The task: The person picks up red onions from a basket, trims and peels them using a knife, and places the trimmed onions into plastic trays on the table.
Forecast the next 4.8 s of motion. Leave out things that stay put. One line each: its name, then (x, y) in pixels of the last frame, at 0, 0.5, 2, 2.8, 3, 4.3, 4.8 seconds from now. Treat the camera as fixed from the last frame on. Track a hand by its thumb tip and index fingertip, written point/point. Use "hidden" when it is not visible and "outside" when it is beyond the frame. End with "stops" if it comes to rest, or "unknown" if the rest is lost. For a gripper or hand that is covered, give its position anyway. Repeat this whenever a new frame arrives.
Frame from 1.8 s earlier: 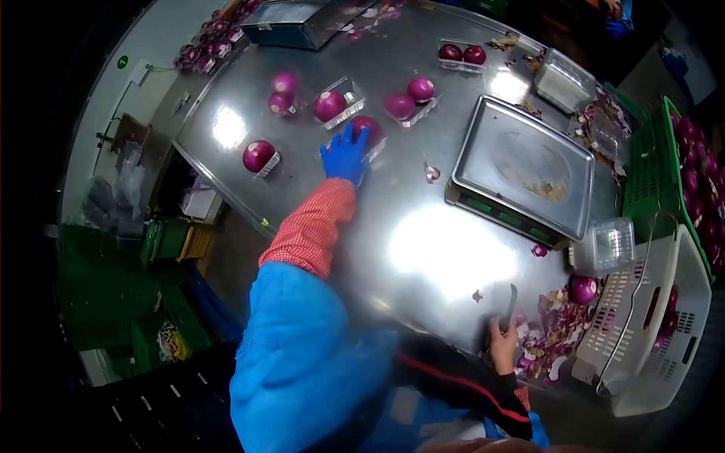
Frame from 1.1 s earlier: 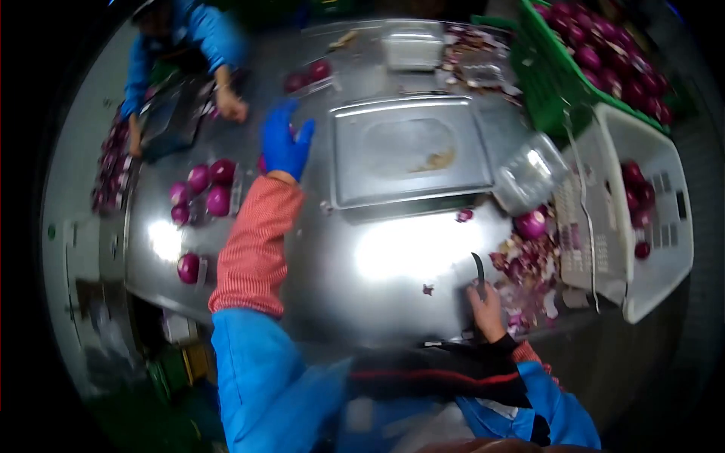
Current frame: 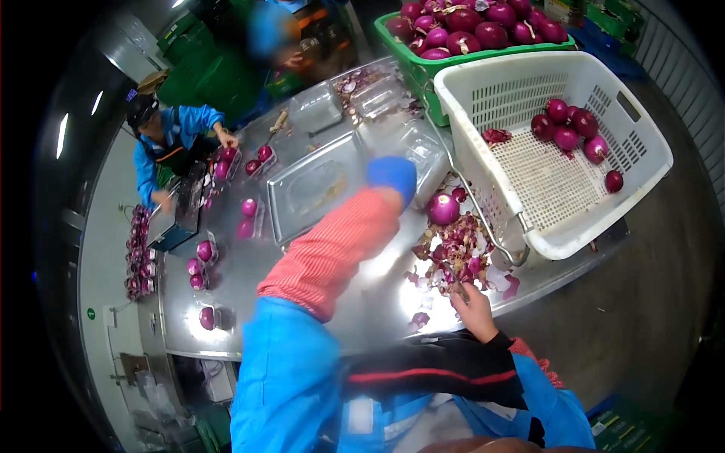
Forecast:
curved paring knife: (460, 288) (444, 290) hidden hidden hidden (420, 290) (424, 310)
clear plastic tray: (397, 153) (354, 274) hidden hidden hidden (350, 283) (350, 283)
large red onion: hidden hidden hidden (599, 106) (542, 122) (390, 304) (398, 330)
left hand: (406, 182)/(398, 181) (366, 297)/(357, 283) (584, 125)/(583, 119) (604, 90)/(596, 90) (525, 93)/(537, 103) (374, 291)/(396, 284) (385, 320)/(408, 307)
right hand: (454, 295)/(456, 290) (435, 297)/(441, 280) (506, 294)/(498, 286) (497, 296)/(491, 289) (493, 305)/(493, 301) (423, 292)/(423, 285) (436, 312)/(428, 301)

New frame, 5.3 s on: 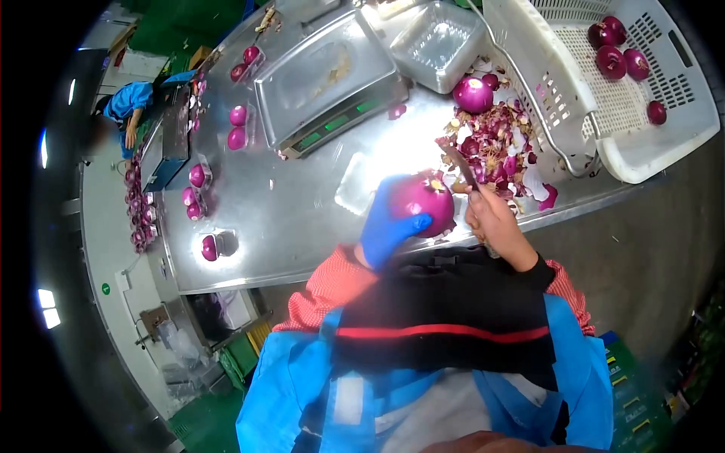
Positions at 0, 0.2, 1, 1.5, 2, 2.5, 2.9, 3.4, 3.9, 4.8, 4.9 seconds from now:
curved paring knife: (468, 178) (470, 182) (472, 201) (464, 220) (474, 199) (481, 193) (463, 205) (472, 207) (475, 196) (493, 169) (496, 173)
large red onion: (424, 205) (431, 220) (429, 247) (429, 228) (432, 249) (445, 193) (435, 201) (440, 214) (436, 203) (427, 195) (409, 188)
left hand: (428, 218)/(414, 171) (401, 191)/(424, 179) (412, 247)/(433, 209) (407, 220)/(432, 192) (422, 227)/(447, 210) (448, 234)/(427, 160) (432, 208)/(445, 171) (438, 221)/(442, 182) (426, 201)/(434, 174) (400, 176)/(431, 170) (386, 172)/(412, 160)
right hand: (468, 197)/(458, 193) (460, 191)/(443, 189) (489, 209)/(482, 194) (477, 222)/(468, 204) (486, 199)/(481, 185) (485, 183)/(461, 198) (486, 201)/(480, 184) (488, 206)/(485, 183) (480, 207)/(482, 182) (488, 170)/(495, 168) (488, 177)/(495, 175)

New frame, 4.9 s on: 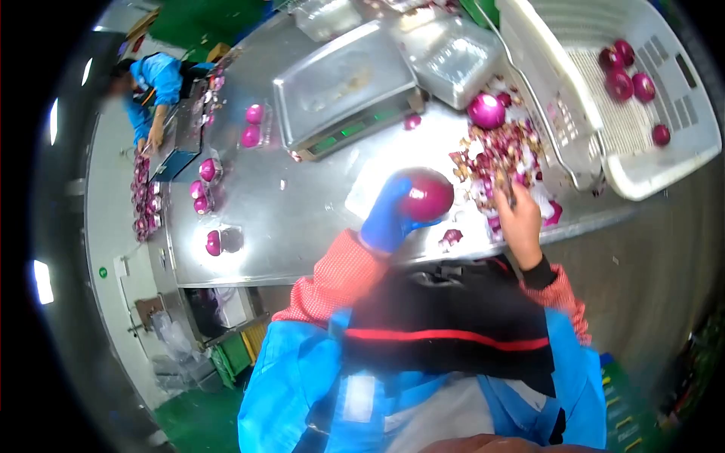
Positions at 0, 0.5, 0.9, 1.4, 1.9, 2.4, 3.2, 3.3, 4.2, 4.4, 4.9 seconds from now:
curved paring knife: (505, 187) (481, 205) (459, 210) (433, 250) (448, 217) (435, 231) (404, 230) (400, 227) (436, 183) (462, 205) (510, 206)
clear plastic tray: (369, 193) (369, 193) (369, 193) (333, 229) (257, 197) (249, 193) (256, 194) (250, 192) (221, 198) stops
large red onion: (424, 195) (358, 131) (319, 97) (319, 97) (319, 97) (322, 91) (261, 191) (253, 188) (217, 198) stops
left hand: (405, 177)/(428, 169) (326, 110)/(326, 73) (342, 182)/(314, 159) (304, 230)/(299, 221) (262, 179)/(230, 171) (334, 106)/(314, 76) (273, 200)/(255, 188) (261, 199)/(247, 186) (351, 95)/(352, 92) (484, 85)/(475, 71) (481, 66)/(468, 58)
right hand: (498, 190)/(505, 189) (475, 217)/(480, 214) (461, 222)/(469, 218) (440, 262)/(445, 254) (445, 227)/(445, 214) (435, 235)/(440, 228) (411, 235)/(409, 226) (408, 232)/(407, 224) (431, 196)/(440, 193) (459, 215)/(467, 214) (509, 214)/(514, 213)

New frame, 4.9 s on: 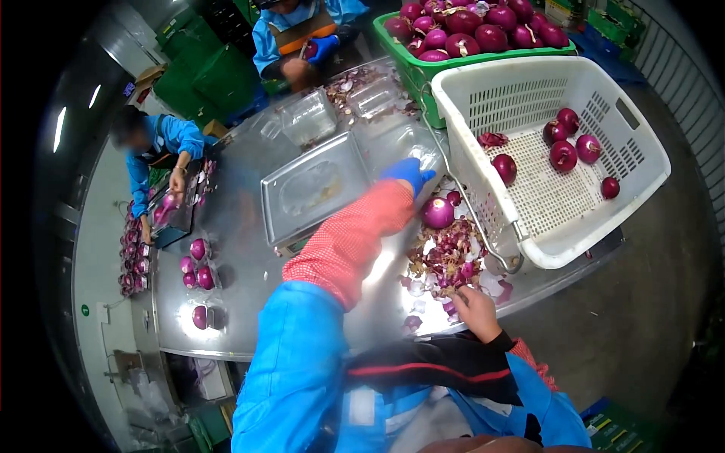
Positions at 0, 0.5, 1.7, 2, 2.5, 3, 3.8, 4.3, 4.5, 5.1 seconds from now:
curved paring knife: (455, 292) (442, 303) hidden hidden (479, 290) (420, 289) (429, 299) (449, 292) (449, 271) (417, 302)
clear plastic tray: (415, 153) (346, 252) hidden hidden (340, 281) stops
red onion: (503, 170) (503, 170) (512, 167) (514, 166) (461, 179) (404, 303) (403, 303) (400, 291) (416, 283) (406, 306)
left hand: (426, 176)/(417, 168) (363, 256)/(356, 260) (504, 177)/(504, 166) (518, 169)/(518, 163) (479, 186)/(482, 153) (395, 300)/(409, 283) (408, 311)/(404, 282) (387, 282)/(402, 269) (407, 313)/(405, 267) (398, 309)/(414, 284)
right hand: (454, 299)/(460, 297) (437, 306)/(445, 306) (486, 305)/(484, 290) (495, 298)/(495, 294) (480, 297)/(476, 289) (419, 288)/(421, 282) (440, 300)/(439, 288) (430, 301)/(438, 275) (435, 284)/(430, 277) (436, 295)/(429, 283)

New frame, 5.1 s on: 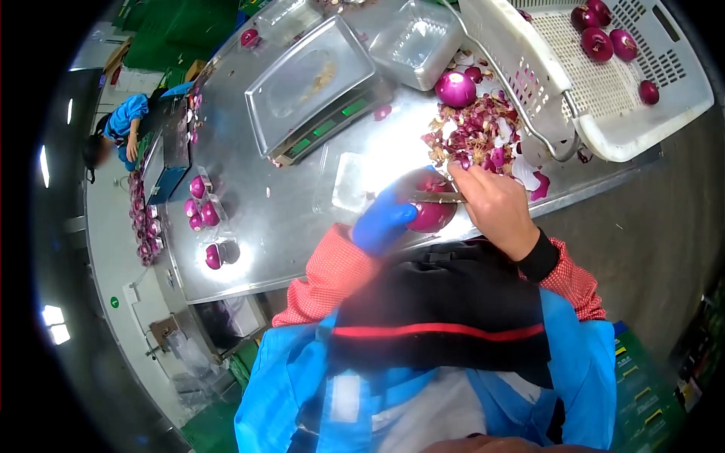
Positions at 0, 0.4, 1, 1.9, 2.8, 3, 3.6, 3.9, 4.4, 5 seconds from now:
curved paring knife: (442, 197) (458, 194) (449, 179) (464, 135) (444, 236) hidden hidden hidden hidden hidden
red onion: (428, 203) (429, 206) (416, 176) (401, 191) (343, 191) (343, 191) (343, 191) (343, 191) (343, 191) hidden
small dark red onion: (648, 92) (648, 92) (648, 92) (648, 92) (648, 92) (648, 92) (648, 92) (648, 92) (664, 92) (671, 86)
left hand: (418, 208)/(436, 173) (419, 215)/(437, 175) (430, 204)/(397, 145) (391, 185)/(423, 172) (338, 166)/(315, 141) (381, 77)/(367, 45) (594, 20)/(595, 5) (612, 37)/(614, 25) (647, 103)/(654, 96) (584, 25)/(587, 13)
right hand: (466, 187)/(456, 171) (480, 188)/(470, 166) (463, 191)/(462, 166) (451, 151)/(459, 146) (446, 244)/(448, 234) (481, 226)/(487, 219) (534, 205)/(521, 191) (563, 190)/(550, 192) (570, 183)/(560, 181) (569, 180)/(559, 175)

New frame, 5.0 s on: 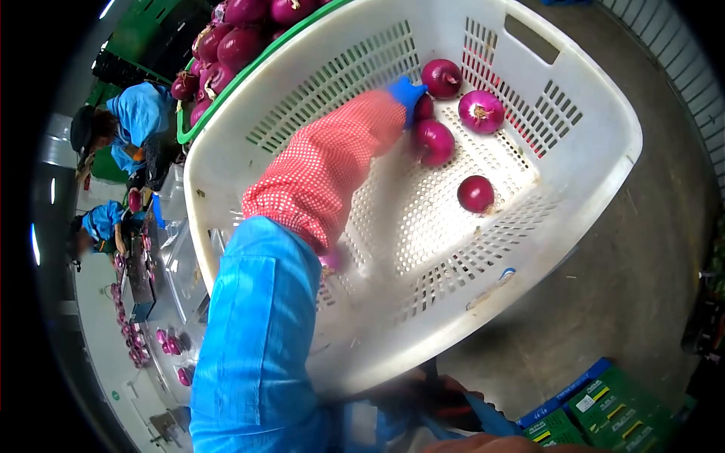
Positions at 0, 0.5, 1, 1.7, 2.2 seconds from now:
red onion: (420, 108) (424, 117) (373, 149) (341, 183) hidden
light purple onion: (330, 260) (330, 260) (330, 260) (335, 240) (341, 215)
left hand: (418, 115)/(424, 92) (422, 129)/(429, 103) (372, 174)/(377, 144) (343, 244)/(338, 235) (342, 239)/(353, 210)
right hand: (373, 353)/(374, 342) (372, 360)/(371, 349) (361, 364)/(360, 350) (355, 357)/(355, 344) (349, 368)/(351, 359)

